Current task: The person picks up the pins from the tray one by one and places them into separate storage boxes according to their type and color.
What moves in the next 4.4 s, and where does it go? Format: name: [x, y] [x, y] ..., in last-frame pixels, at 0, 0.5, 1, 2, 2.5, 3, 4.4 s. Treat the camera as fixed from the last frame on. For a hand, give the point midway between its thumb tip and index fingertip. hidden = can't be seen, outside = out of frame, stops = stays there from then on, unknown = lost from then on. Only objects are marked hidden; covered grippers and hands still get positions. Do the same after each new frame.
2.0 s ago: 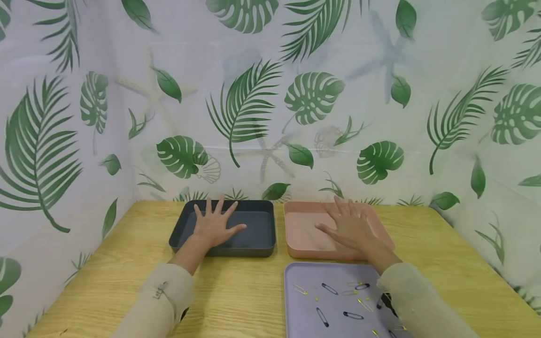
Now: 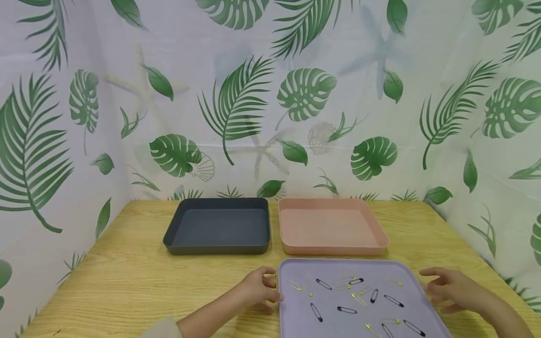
lavender plastic tray: [355, 306] [355, 306] [353, 307] [325, 305] [312, 304] [298, 303] [275, 301]
left hand: [287, 275] [288, 281] [287, 283] [263, 282] [249, 282] [237, 282] [217, 281]
right hand: [418, 269] [423, 285] [423, 286] [395, 283] [380, 281] [367, 279] [346, 278]

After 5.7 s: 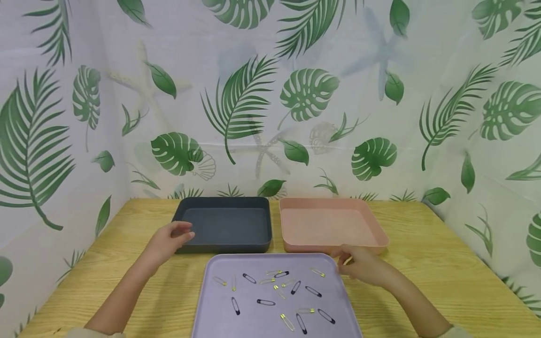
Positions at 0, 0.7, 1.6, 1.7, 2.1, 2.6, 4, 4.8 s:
gold safety pin: [318, 272] [318, 272] [318, 272] [318, 272] [318, 272] [318, 273] [317, 273] [305, 255]
left hand: [207, 225] [178, 218] [186, 226] stops
right hand: [337, 256] [310, 237] [319, 255] [319, 257] [324, 262] [324, 263] [322, 261] [312, 248]

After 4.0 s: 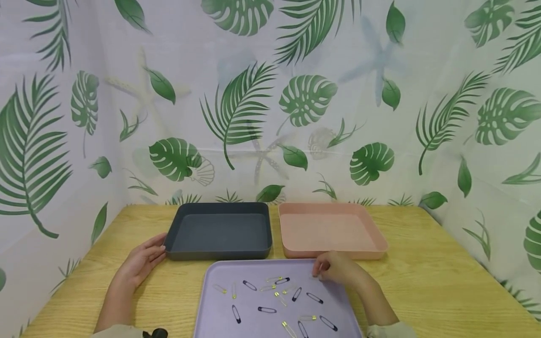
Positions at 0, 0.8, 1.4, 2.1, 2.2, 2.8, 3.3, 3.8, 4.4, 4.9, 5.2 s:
gold safety pin: [318, 278] [305, 260] [279, 241] [255, 236] [252, 235] [243, 232] [239, 237] [242, 242] stops
right hand: [323, 266] [312, 253] [291, 235] [267, 229] [266, 228] [257, 227] [252, 230] [253, 228] [255, 227] [267, 235] [277, 244]

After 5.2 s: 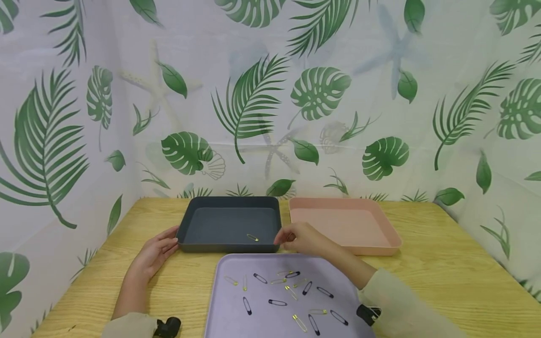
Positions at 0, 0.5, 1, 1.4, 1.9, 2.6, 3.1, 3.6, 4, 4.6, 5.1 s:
gold safety pin: [298, 284] [298, 284] [298, 284] [297, 283] [297, 284] [298, 282] [290, 267] [279, 253] [271, 246] [260, 232] [255, 224]
right hand: [287, 240] [303, 261] [307, 271] [306, 272] [307, 272] [306, 268] [298, 256] [291, 245] [284, 238] [273, 225] [268, 219]

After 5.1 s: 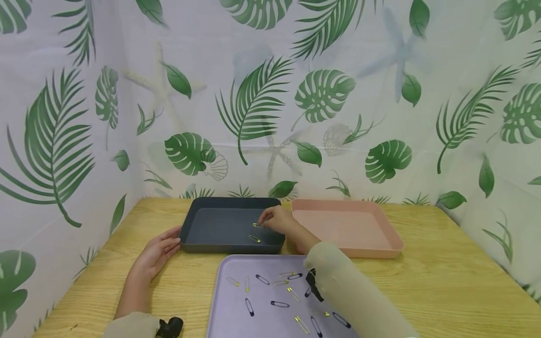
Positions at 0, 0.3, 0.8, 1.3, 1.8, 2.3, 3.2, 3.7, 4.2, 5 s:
right hand: [271, 220] [269, 220] [270, 222] [269, 223] [269, 219] [279, 227] [301, 277] [296, 283] stops

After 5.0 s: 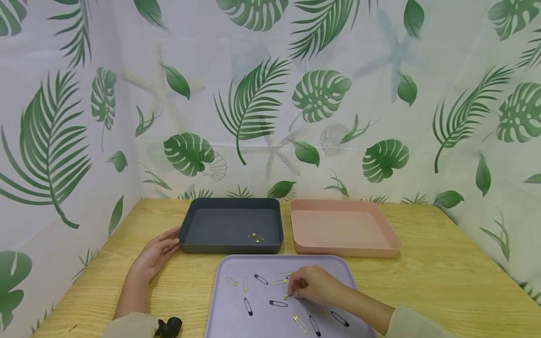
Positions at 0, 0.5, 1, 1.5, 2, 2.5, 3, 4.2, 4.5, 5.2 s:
gold safety pin: [289, 297] [285, 281] [280, 267] [269, 253] [256, 243] [252, 234] [248, 234] stops
right hand: [299, 284] [296, 269] [290, 257] [279, 247] [270, 235] [265, 228] [261, 228] [260, 225] [260, 224] [276, 239]

